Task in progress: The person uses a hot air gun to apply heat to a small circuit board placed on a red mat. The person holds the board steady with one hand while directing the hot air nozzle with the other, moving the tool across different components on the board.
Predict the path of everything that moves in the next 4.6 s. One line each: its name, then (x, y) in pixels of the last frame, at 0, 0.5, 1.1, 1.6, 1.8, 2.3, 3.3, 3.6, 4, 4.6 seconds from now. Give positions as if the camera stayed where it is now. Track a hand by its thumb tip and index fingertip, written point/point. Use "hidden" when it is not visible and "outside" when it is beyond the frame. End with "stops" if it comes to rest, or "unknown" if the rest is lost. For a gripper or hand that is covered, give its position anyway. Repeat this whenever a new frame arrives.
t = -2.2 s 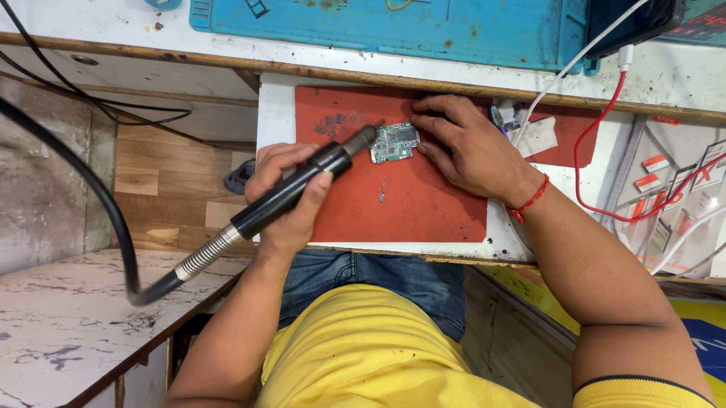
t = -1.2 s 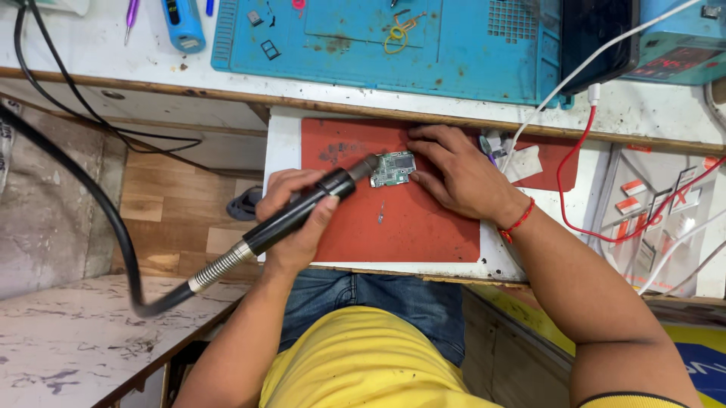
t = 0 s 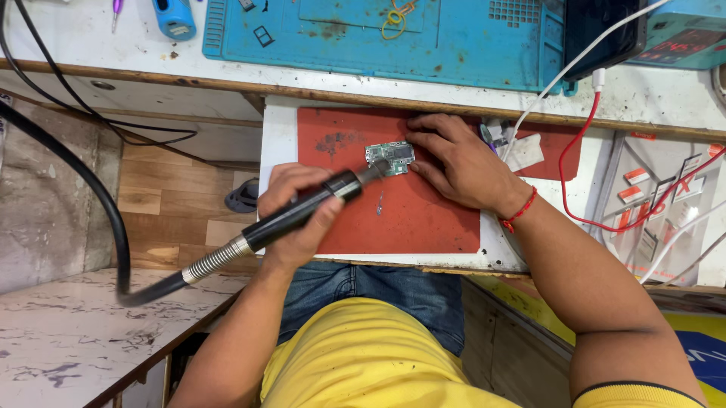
left hand: (341, 199)/(327, 180) (338, 187)/(323, 165) (357, 204)/(342, 177) (344, 199)/(331, 179) (343, 202)/(330, 182) (344, 207)/(331, 183) (345, 209)/(331, 184) (328, 192)/(313, 172) (343, 204)/(327, 179) (330, 191)/(315, 169)

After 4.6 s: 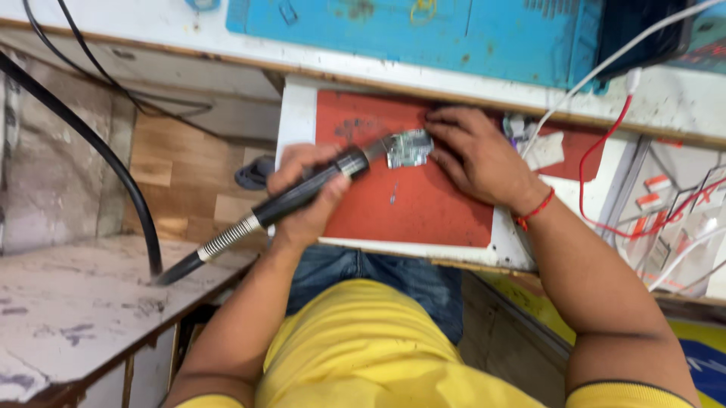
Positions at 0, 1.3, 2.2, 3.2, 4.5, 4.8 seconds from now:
left hand: (349, 173)/(334, 149) (362, 186)/(347, 161) (360, 198)/(345, 171) (345, 179)/(334, 158) (350, 163)/(333, 135) (369, 184)/(353, 154)

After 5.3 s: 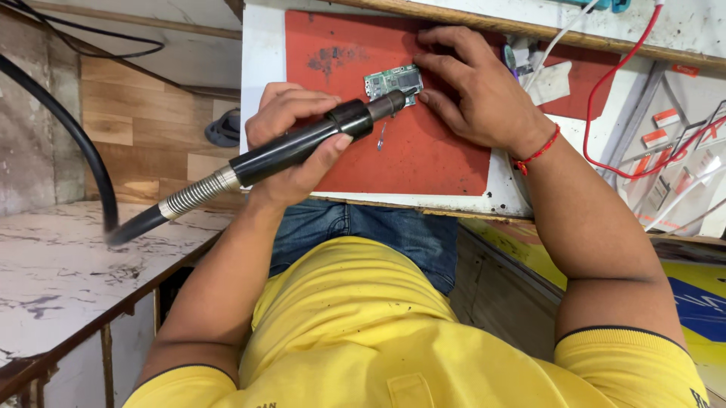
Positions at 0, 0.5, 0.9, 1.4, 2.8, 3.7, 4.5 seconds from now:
black hot air gun: (301, 145) (301, 147) (299, 143) (296, 144) (290, 144) (285, 132) (302, 151)
left hand: (359, 132)/(341, 98) (357, 136)/(336, 103) (355, 135)/(336, 102) (353, 135)/(336, 104) (335, 133)/(321, 109) (330, 121)/(310, 90) (354, 153)/(337, 118)

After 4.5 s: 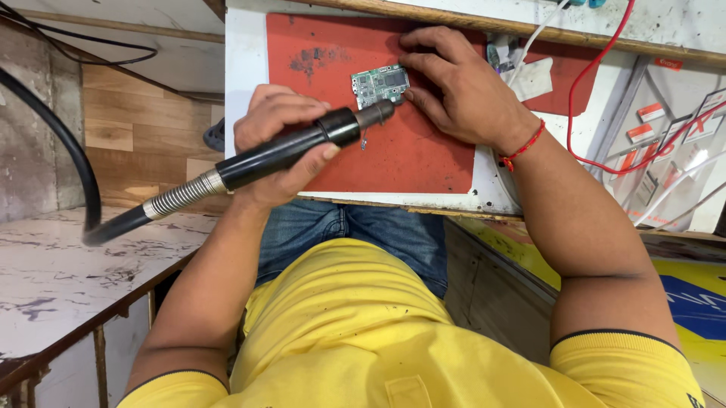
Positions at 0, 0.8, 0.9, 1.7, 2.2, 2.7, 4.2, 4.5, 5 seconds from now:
black hot air gun: (286, 150) (270, 130) (283, 147) (286, 147) (285, 151) (281, 142) (273, 130) (267, 131) (279, 136)
small green circuit board: (380, 86) (383, 88) (382, 87) (384, 84) (384, 86) (385, 88) (392, 83) (394, 80) (391, 88)
left hand: (338, 151)/(320, 117) (311, 120)/(289, 90) (336, 146)/(318, 113) (336, 143)/(319, 110) (333, 144)/(318, 115) (328, 130)/(308, 101) (314, 116)/(301, 94) (303, 114)/(285, 91) (325, 130)/(310, 100)
right hand: (408, 96)/(400, 58) (410, 94)/(403, 59) (412, 94)/(403, 59) (412, 92)/(405, 56) (410, 93)/(405, 55) (412, 94)/(406, 57) (407, 109)/(403, 52) (408, 104)/(406, 54) (416, 110)/(404, 66)

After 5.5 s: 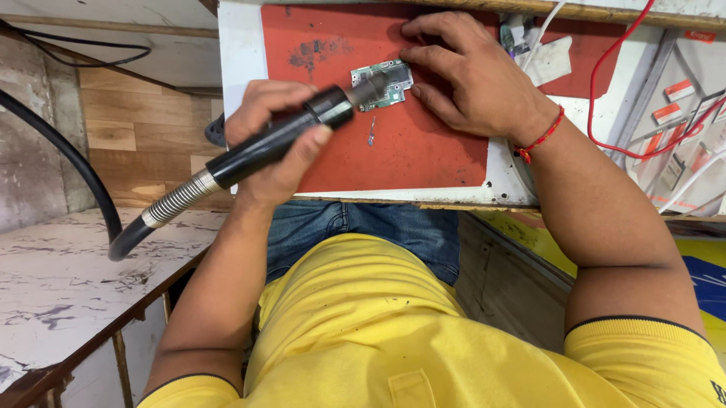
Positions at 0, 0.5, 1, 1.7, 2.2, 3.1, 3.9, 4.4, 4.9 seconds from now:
black hot air gun: (279, 138) (284, 143) (294, 145) (287, 137) (286, 146) (277, 140) (271, 129) (277, 134) (271, 130)
left hand: (328, 131)/(309, 97) (337, 136)/(315, 101) (347, 144)/(327, 103) (339, 130)/(317, 95) (340, 137)/(317, 106) (327, 131)/(307, 101) (314, 111)/(292, 83) (322, 119)/(297, 88) (315, 113)/(291, 83)
right hand: (420, 91)/(406, 56) (414, 94)/(406, 56) (413, 95)/(408, 55) (411, 94)/(405, 56) (413, 94)/(405, 56) (414, 79)/(410, 44) (415, 80)/(405, 41) (416, 79)/(409, 44) (417, 80)/(411, 45)

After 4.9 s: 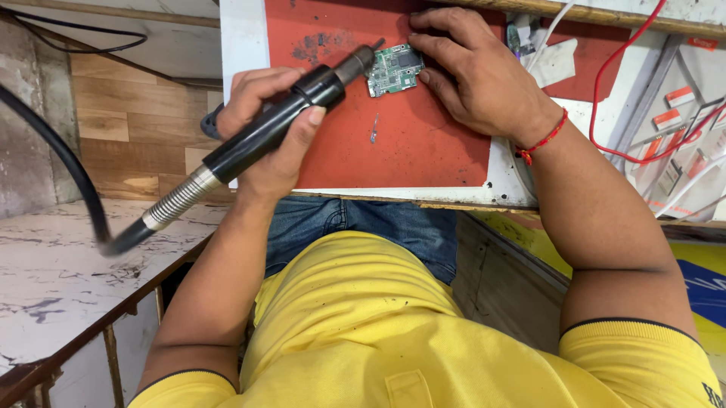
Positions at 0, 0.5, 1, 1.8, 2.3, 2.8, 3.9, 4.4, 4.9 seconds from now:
black hot air gun: (273, 125) (273, 126) (268, 128) (272, 127) (279, 133) (278, 132) (288, 141) stops
left hand: (318, 108)/(294, 77) (308, 114)/(286, 86) (306, 113)/(286, 87) (324, 114)/(299, 81) (329, 123)/(307, 91) (329, 126)/(309, 93) (338, 137)/(319, 103) stops

